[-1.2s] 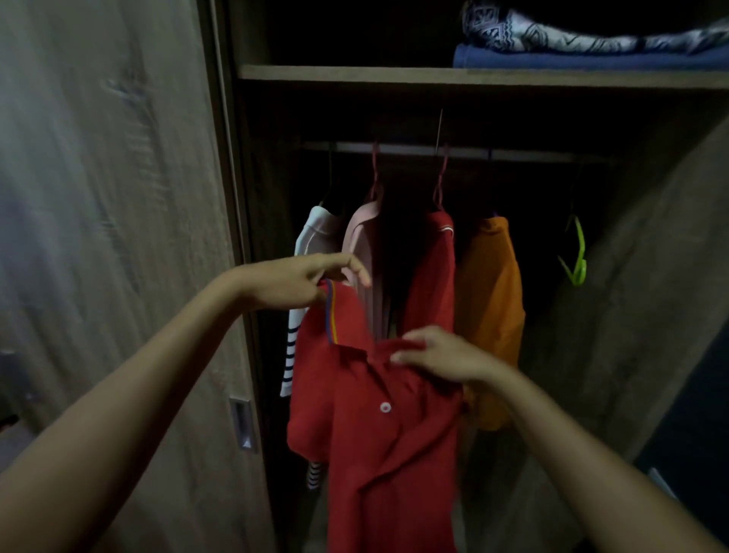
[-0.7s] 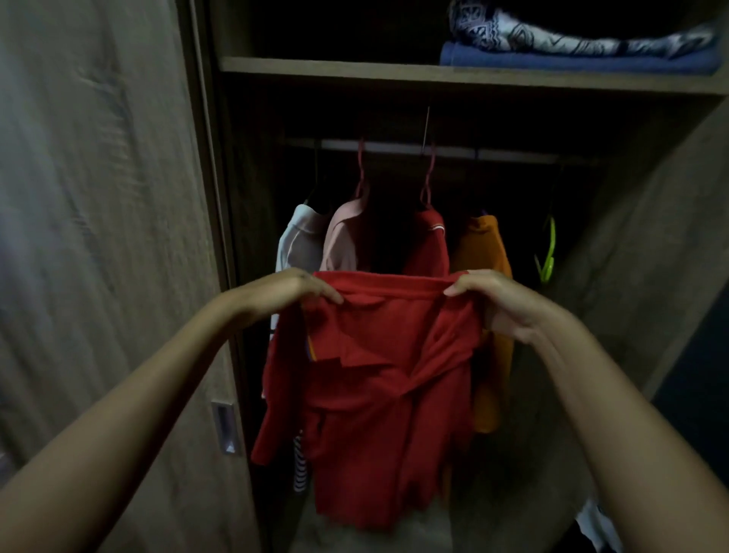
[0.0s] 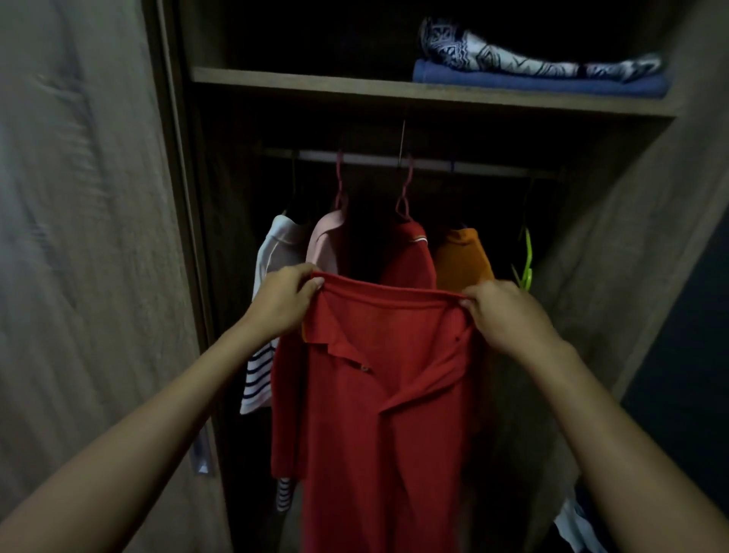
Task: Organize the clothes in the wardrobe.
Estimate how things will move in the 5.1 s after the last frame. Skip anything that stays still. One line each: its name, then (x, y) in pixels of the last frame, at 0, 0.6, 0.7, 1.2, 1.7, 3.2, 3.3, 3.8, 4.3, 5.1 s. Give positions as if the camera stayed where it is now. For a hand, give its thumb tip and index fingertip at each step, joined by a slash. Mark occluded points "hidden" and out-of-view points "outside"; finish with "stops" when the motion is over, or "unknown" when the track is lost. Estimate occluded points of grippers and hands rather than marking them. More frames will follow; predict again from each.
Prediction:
red polo shirt with yellow-striped collar: (382, 416) (346, 360) (346, 349) (360, 351) (348, 412) (305, 515) (310, 522) (351, 510) (363, 523) (491, 500)
lime green plastic hanger: (527, 260) (527, 260) (527, 260) (532, 254) (522, 311) (404, 395) (402, 394) (436, 373) (444, 388) (550, 396)
left hand: (320, 275)/(323, 280) (369, 259)/(370, 268) (367, 264)/(370, 272) (356, 267)/(361, 275) (349, 303)/(347, 315) (339, 356)/(336, 358) (332, 363)/(325, 358) (359, 394)/(354, 390) (395, 414)/(382, 400) (496, 308)/(501, 267)
right hand: (463, 298)/(460, 301) (518, 206)/(549, 196) (517, 213)/(546, 209) (523, 212)/(515, 224) (520, 266)/(506, 278) (391, 380)/(381, 402) (391, 379)/(382, 406) (431, 346)/(420, 372) (419, 370)/(414, 395) (493, 433)/(508, 378)

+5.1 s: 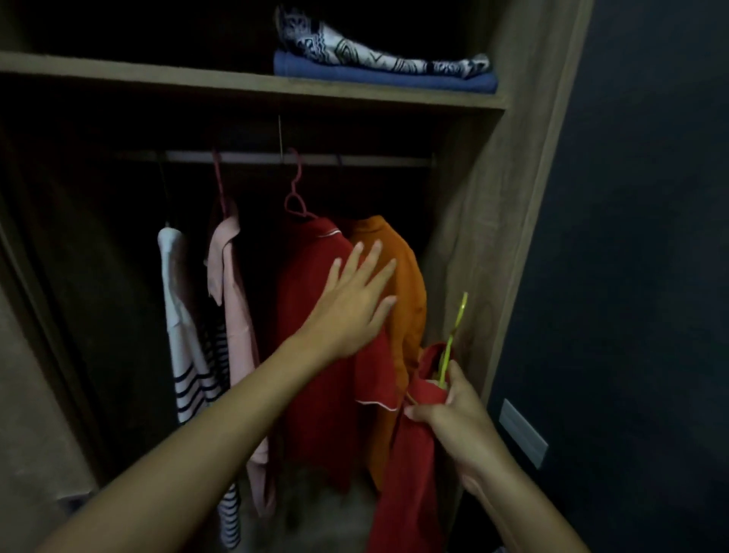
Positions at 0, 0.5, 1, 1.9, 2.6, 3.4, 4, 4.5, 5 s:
red polo shirt with yellow-striped collar: (410, 473) (458, 437) (416, 352) (388, 340) (396, 331) (396, 331) (396, 331) (396, 331) hidden
lime green plastic hanger: (445, 365) (473, 324) (415, 221) (384, 201) hidden hidden hidden hidden hidden
wooden sliding wardrobe door: (29, 433) (29, 433) (29, 433) (29, 433) (29, 433) outside outside (159, 372) (278, 363)
red polo shirt with white trim: (325, 371) (339, 349) (324, 341) (323, 343) (291, 344) (291, 344) (291, 344) hidden hidden
orange shirt: (401, 319) (400, 333) (366, 336) (355, 334) (339, 346) (339, 346) (339, 346) (339, 346) hidden
left hand: (391, 294)/(391, 255) (402, 273)/(396, 251) (361, 284)/(354, 266) (352, 283)/(344, 257) (227, 322)/(214, 271) (45, 429)/outside (155, 417)/(125, 346) (306, 404)/(303, 336) (402, 391)/(420, 328)
right hand: (405, 411)/(411, 357) (457, 373)/(457, 332) (406, 254)/(398, 249) (383, 252)/(398, 211) (280, 373)/(308, 329) outside/(91, 509) (157, 552)/(188, 489) (280, 520)/(314, 465) (380, 502)/(410, 448)

